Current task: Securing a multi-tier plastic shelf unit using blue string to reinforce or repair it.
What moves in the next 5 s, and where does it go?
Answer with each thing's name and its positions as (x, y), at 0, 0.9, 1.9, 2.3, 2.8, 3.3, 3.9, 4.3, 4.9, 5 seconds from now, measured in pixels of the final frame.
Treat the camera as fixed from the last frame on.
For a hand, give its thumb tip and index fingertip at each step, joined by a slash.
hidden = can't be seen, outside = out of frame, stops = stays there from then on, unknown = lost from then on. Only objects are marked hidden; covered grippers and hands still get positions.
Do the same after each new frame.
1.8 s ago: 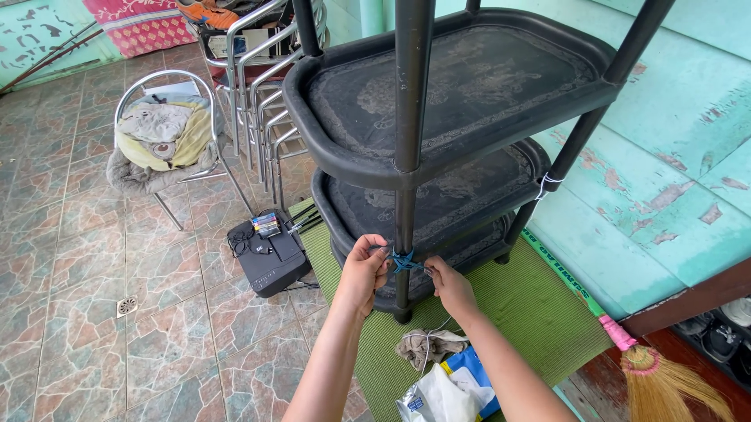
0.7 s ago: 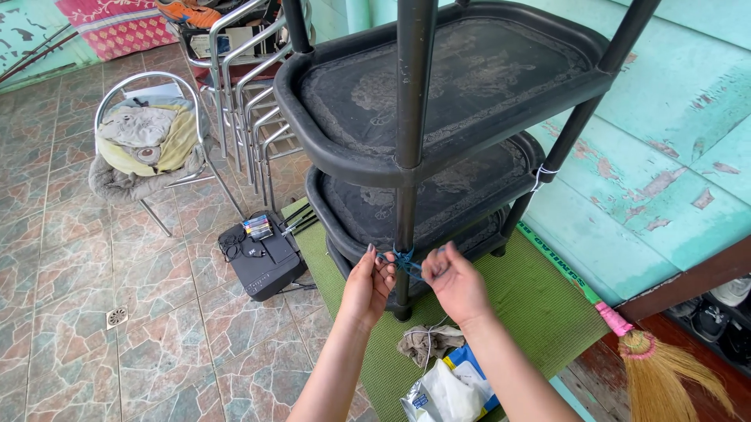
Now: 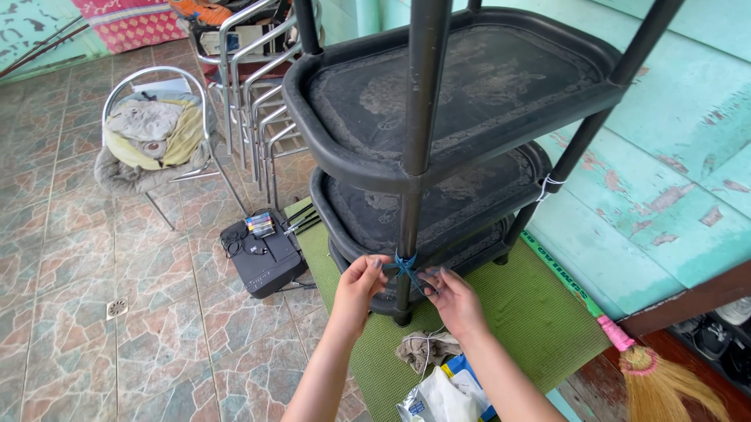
black plastic multi-tier shelf unit: (448, 152) (443, 149) (442, 161) (441, 165) (439, 164) (434, 152) (422, 170) (419, 167) (420, 173) (416, 172)
left hand: (375, 260)/(384, 265) (382, 272)/(386, 266) (343, 267)/(350, 260) (364, 257)/(360, 257) (360, 258)/(356, 262) (289, 201)/(280, 187) (322, 139)/(330, 137) (317, 143)/(322, 135) (320, 156)/(325, 144) (319, 156)/(322, 143)
right hand: (444, 270)/(440, 280) (403, 247)/(402, 248) (436, 259)/(427, 261) (393, 223)/(413, 199) (387, 223)/(393, 208) (387, 233)/(395, 209) (305, 216)/(313, 207) (291, 203)/(302, 192) (335, 239)/(340, 238) (365, 253)/(378, 258)

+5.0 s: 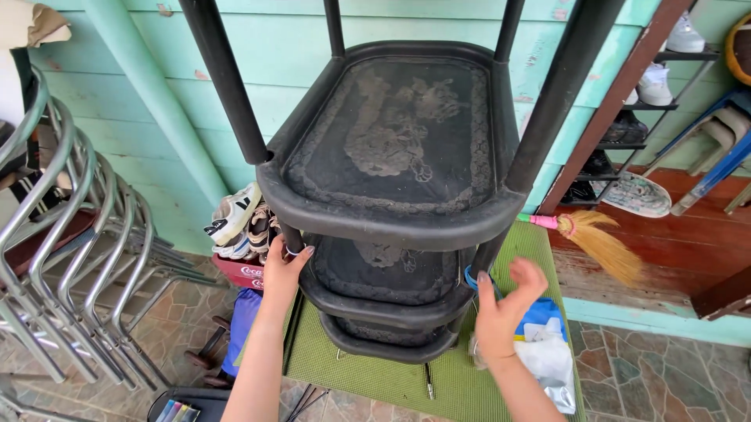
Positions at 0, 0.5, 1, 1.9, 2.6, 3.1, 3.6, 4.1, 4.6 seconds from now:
black plastic multi-tier shelf unit: (390, 199) (394, 184) (387, 170) (387, 170) (387, 170) (396, 151) (402, 157) (403, 154) (445, 176)
blue string: (472, 279) (472, 279) (472, 279) (482, 270) (481, 257) stops
left hand: (308, 248)/(297, 234) (313, 236)/(304, 228) (319, 252)/(283, 230) (492, 259)/(479, 237) (536, 208)/(530, 176) (483, 175)/(472, 151) (484, 174)/(475, 151) (489, 172)/(481, 148) (500, 171)/(496, 150)
right hand: (483, 276)/(512, 266) (471, 254)/(477, 238) (499, 271)/(493, 250) (493, 259)/(484, 248) (502, 208)/(491, 195) (476, 128)/(468, 116) (468, 126)/(464, 117) (470, 128)/(460, 115) (495, 115)/(494, 98)

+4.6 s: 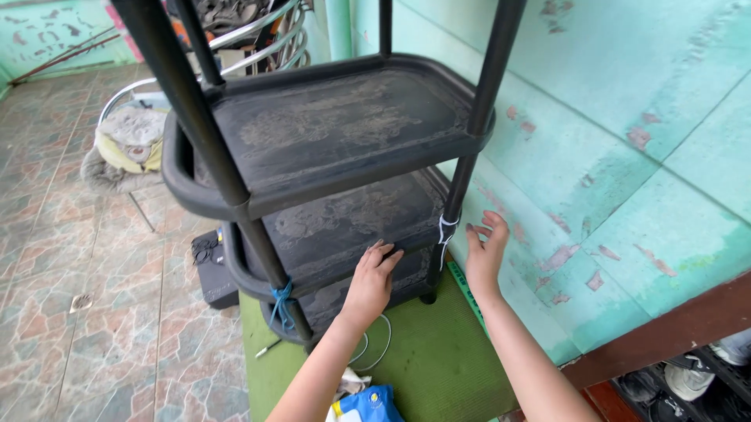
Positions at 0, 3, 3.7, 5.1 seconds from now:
black plastic multi-tier shelf unit: (329, 176) (329, 176) (329, 176) (345, 195)
right hand: (465, 228)/(484, 212) (358, 388)/(352, 371) (352, 389)/(351, 388) (452, 243)/(452, 224)

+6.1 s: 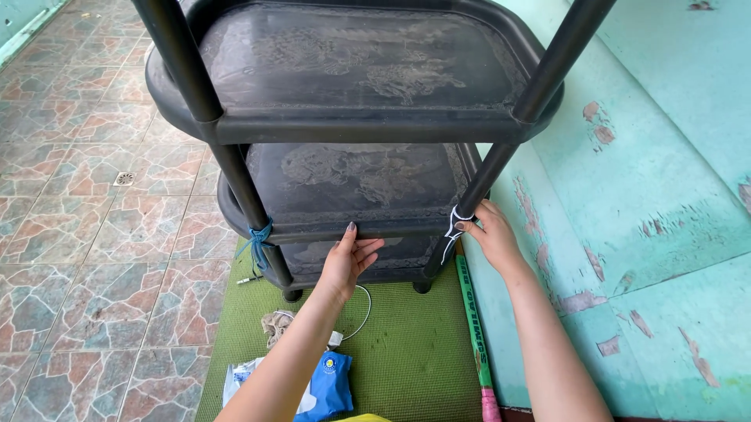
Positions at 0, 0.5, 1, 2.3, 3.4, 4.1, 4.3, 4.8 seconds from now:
black plastic multi-tier shelf unit: (358, 141) (365, 132) (373, 146) (373, 146) (387, 127) (412, 167) (416, 172) (405, 177)
left hand: (350, 224)/(372, 237) (350, 224)/(371, 234) (320, 314)/(322, 309) (207, 213)/(220, 198) (257, 175)/(263, 153) (314, 106)/(328, 108) (323, 96)/(341, 98) (345, 109)/(363, 99)
right hand: (456, 223)/(460, 209) (459, 224)/(466, 207) (433, 270)/(443, 263) (382, 296)/(386, 287) (484, 210)/(484, 207) (395, 312)/(404, 308) (362, 317)/(373, 316) (307, 299)/(314, 305)

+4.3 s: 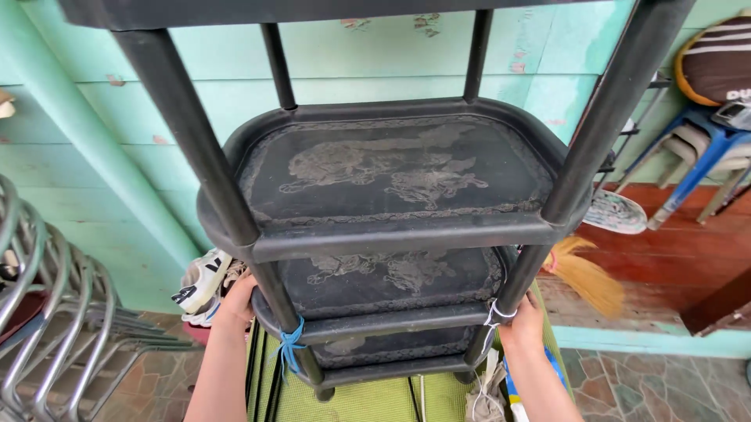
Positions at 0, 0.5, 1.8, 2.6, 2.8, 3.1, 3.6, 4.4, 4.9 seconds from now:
black plastic multi-tier shelf unit: (387, 223) (376, 240) (368, 233) (353, 231) stops
long white string: (481, 393) (481, 393) (481, 393) (481, 393) (495, 418) (494, 419) (566, 390) (547, 292) (479, 287)
left hand: (266, 272)/(271, 260) (277, 266)/(277, 245) outside outside/(488, 421) outside/(492, 416) (490, 411)/(487, 406) (568, 382)/(568, 374) (450, 296)/(446, 281) (449, 335)/(447, 330)
right hand: (517, 288)/(515, 281) (503, 329)/(507, 325) (470, 349)/(475, 330) (569, 397)/(567, 367) (590, 412)/(584, 394) (604, 400)/(595, 388) (591, 392)/(576, 383) (521, 251)/(509, 245) (489, 286)/(480, 287)

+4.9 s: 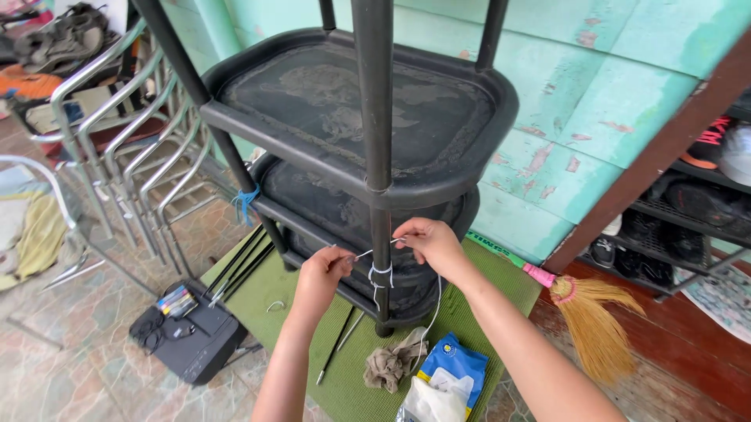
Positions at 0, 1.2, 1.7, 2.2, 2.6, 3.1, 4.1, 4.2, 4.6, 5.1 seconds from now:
long white string: (405, 239) (455, 218) (446, 189) (457, 160) (451, 165) (456, 161) (436, 229) (437, 236) (452, 211) (464, 206)
left hand: (347, 260)/(351, 257) (475, 252)/(478, 245) (466, 167)/(474, 161) (440, 154)/(440, 149) (439, 154)/(441, 152) (443, 152)/(446, 149) (444, 218)/(448, 207) (445, 225)/(448, 214) (454, 206)/(456, 197) (447, 200)/(455, 200)
right hand: (403, 238)/(396, 236) (525, 208)/(507, 202) (495, 155)/(487, 149) (467, 141)/(463, 135) (454, 113)/(439, 120) (443, 111)/(429, 118) (494, 122)/(488, 127) (487, 137)/(481, 141) (466, 174)/(461, 180) (469, 222)/(466, 230)

